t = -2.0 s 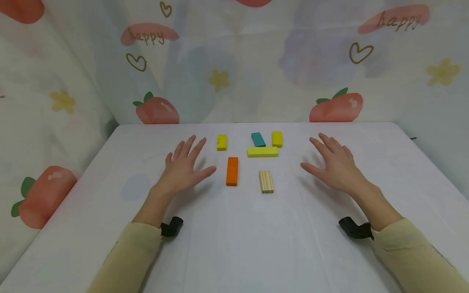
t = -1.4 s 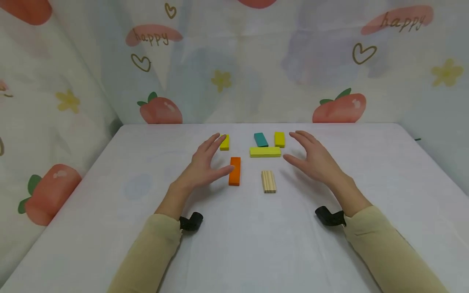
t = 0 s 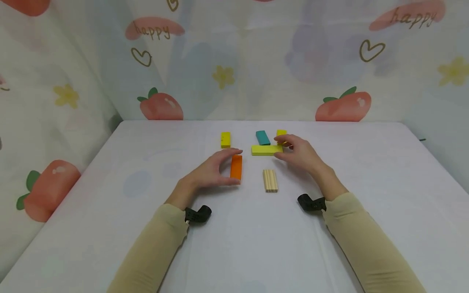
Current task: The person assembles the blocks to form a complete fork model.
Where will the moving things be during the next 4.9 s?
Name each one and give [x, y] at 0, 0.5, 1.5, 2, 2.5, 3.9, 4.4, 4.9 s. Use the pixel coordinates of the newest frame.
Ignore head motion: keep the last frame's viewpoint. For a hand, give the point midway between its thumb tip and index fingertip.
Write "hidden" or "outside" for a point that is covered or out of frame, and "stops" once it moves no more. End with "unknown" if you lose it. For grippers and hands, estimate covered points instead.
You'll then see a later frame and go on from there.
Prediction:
orange block: [236, 169] [236, 170] [237, 170] [237, 169] [240, 169] [257, 169] stops
left hand: [249, 166] [249, 172] [247, 172] [247, 172] [250, 171] [266, 172] [265, 174] [266, 178]

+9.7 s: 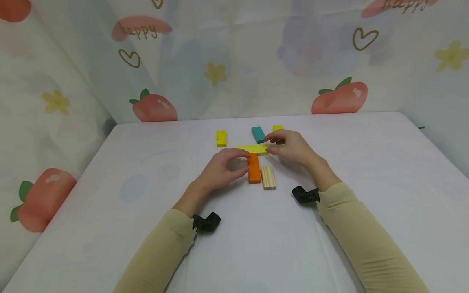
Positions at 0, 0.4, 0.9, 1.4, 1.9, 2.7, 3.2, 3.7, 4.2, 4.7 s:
striped natural wood block: [268, 177] [268, 177] [268, 177] [268, 177] [268, 178] [268, 178] [268, 176] [266, 176] [263, 180] [259, 188]
right hand: [274, 145] [276, 145] [276, 159] [275, 174] [275, 180] [276, 180] [277, 178] [275, 177] [271, 182] [269, 189]

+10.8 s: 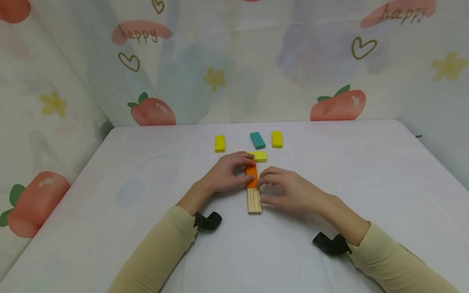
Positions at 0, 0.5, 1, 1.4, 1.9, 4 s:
right hand: [267, 195] [273, 173] [277, 152] [283, 137] [282, 133] [283, 141]

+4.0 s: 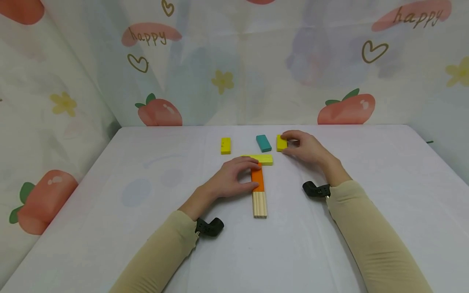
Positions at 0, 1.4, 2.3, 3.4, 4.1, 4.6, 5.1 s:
short yellow block: [281, 143] [270, 146] stops
right hand: [290, 144] [279, 147] [279, 148] [280, 148] [279, 142] [270, 141] [267, 142]

